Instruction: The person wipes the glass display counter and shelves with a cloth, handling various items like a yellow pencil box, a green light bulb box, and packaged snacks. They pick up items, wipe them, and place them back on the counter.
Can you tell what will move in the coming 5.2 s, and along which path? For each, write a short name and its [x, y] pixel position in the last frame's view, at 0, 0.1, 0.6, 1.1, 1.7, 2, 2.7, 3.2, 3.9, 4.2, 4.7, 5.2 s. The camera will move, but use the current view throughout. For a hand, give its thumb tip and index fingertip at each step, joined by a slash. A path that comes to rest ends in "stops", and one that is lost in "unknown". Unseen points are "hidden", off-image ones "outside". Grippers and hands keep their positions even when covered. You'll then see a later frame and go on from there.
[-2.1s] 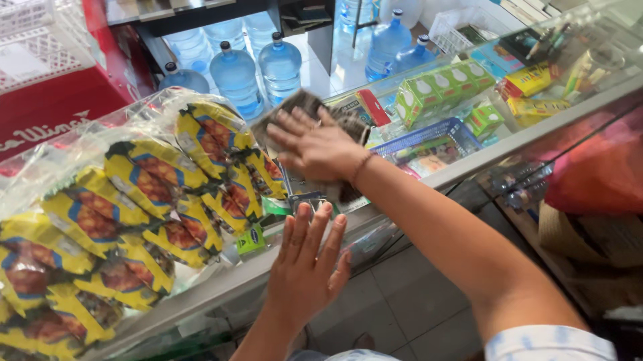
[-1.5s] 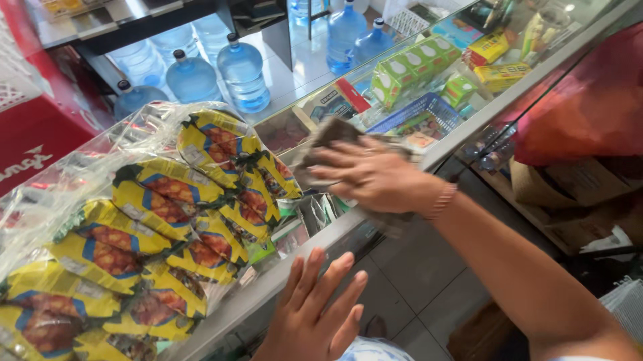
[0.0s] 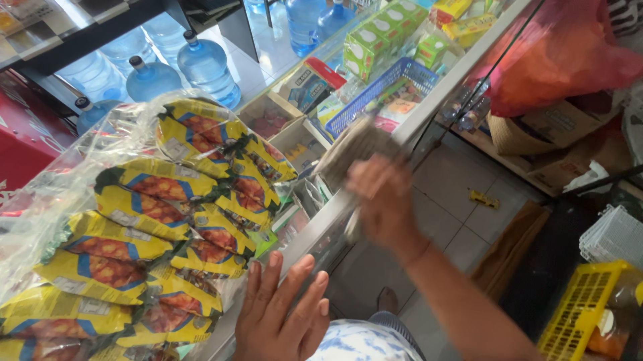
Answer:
grey-brown checked cloth: [357, 160] [390, 125] [399, 111] [392, 113] [344, 158] [382, 121] [346, 151] [394, 91] [394, 91] [394, 91] [317, 80] [421, 56]
plastic bag of yellow snack packets: [146, 231] [146, 231] [146, 231] [146, 231] [146, 231] [146, 231] [146, 231] [146, 231] [322, 149] [337, 214] [335, 227] [338, 196]
left hand: [320, 301]/[319, 277] [318, 300]/[318, 276] [315, 299]/[316, 275] [315, 298]/[317, 275] [318, 295]/[321, 273] [323, 300]/[324, 276] [333, 295]/[338, 271] [356, 312]/[348, 280] [294, 272]/[316, 236] [252, 305]/[300, 226] [296, 283]/[288, 229] [307, 242]/[293, 204]
right hand: [359, 192]/[348, 179] [382, 158]/[375, 146] [393, 142]/[384, 129] [384, 147]/[377, 137] [348, 199]/[337, 183] [369, 164]/[362, 151] [352, 165]/[346, 158] [301, 142]/[284, 108] [479, 10]/outside [396, 99]/[362, 55] [332, 81]/[323, 47] [453, 63]/[442, 40]

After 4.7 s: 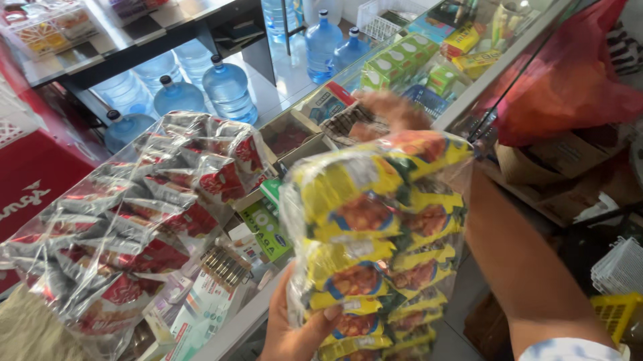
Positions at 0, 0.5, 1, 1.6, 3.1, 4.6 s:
grey-brown checked cloth: [350, 120] [445, 104] [589, 140] [578, 147] [591, 185] outside
plastic bag of yellow snack packets: [374, 256] [367, 227] [489, 216] [517, 232] [555, 171] [638, 178]
left hand: [333, 309]/[321, 256] [339, 269]/[323, 233] [458, 252]/[442, 202] [491, 260]/[489, 218] [522, 196]/[515, 178] [551, 171]/[539, 117]
right hand: [367, 123]/[359, 93] [478, 113]/[466, 93] [572, 174]/[595, 133] [593, 200]/[602, 163] [571, 220]/[604, 188] outside

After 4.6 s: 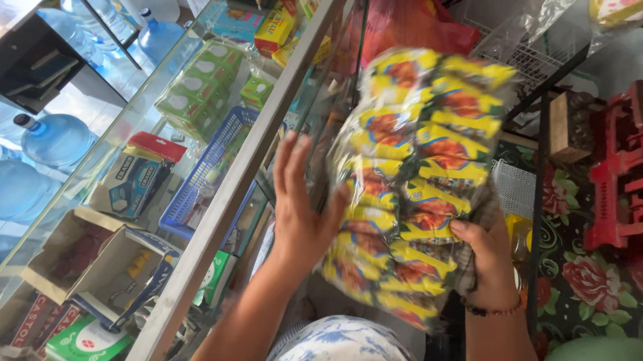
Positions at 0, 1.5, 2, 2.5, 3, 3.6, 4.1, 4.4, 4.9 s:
grey-brown checked cloth: [480, 236] [417, 160] [423, 191] [460, 195] [484, 216] [403, 139] [402, 39] outside outside
plastic bag of yellow snack packets: [412, 186] [357, 211] [380, 176] [393, 123] [447, 64] [324, 55] [307, 13] outside outside
left hand: [349, 188]/[310, 138] [367, 239]/[375, 216] [380, 212]/[393, 197] [382, 132]/[402, 121] [430, 31]/[441, 13] outside/[239, 3] [226, 18]/outside [229, 9]/outside outside
right hand: [452, 221]/[464, 163] [396, 218]/[402, 160] [400, 254]/[403, 208] [435, 253]/[447, 213] [535, 154]/[500, 133] [404, 75]/[417, 53] outside outside outside

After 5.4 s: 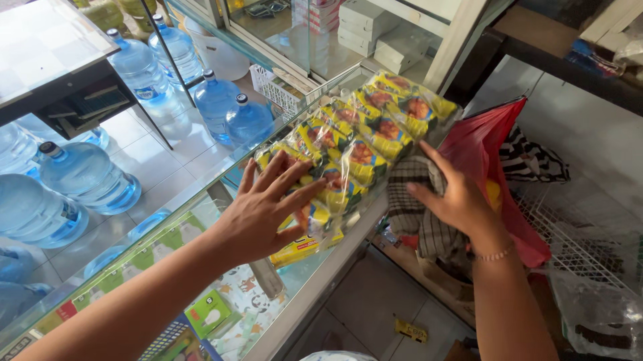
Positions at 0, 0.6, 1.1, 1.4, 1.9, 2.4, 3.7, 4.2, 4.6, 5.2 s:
grey-brown checked cloth: [422, 206] [423, 204] [451, 291] [416, 357] outside outside outside hidden hidden hidden
plastic bag of yellow snack packets: [352, 150] [356, 132] [369, 129] [369, 129] [369, 129] [369, 129] hidden hidden hidden hidden
left hand: [309, 230]/[324, 178] [312, 204]/[330, 164] [298, 319]/[320, 264] outside outside outside outside unknown
right hand: [410, 190]/[423, 145] [414, 177]/[421, 147] [487, 268]/[475, 242] [456, 335]/[438, 310] outside outside outside unknown

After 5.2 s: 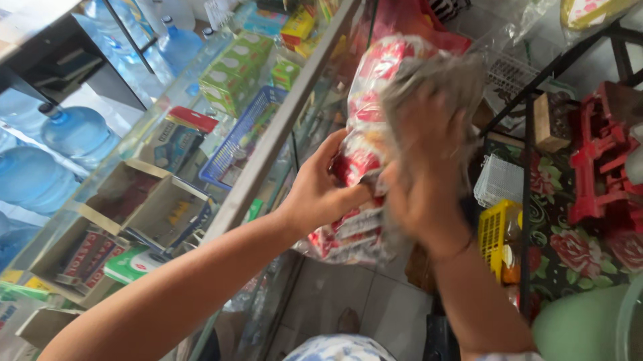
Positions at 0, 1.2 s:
grey-brown checked cloth: [432, 110] [468, 161]
plastic bag of red and silver snack packets: [372, 150] [431, 125]
left hand: [370, 191]/[355, 130] [419, 155]/[394, 127]
right hand: [397, 149]/[415, 87] [442, 168]/[463, 135]

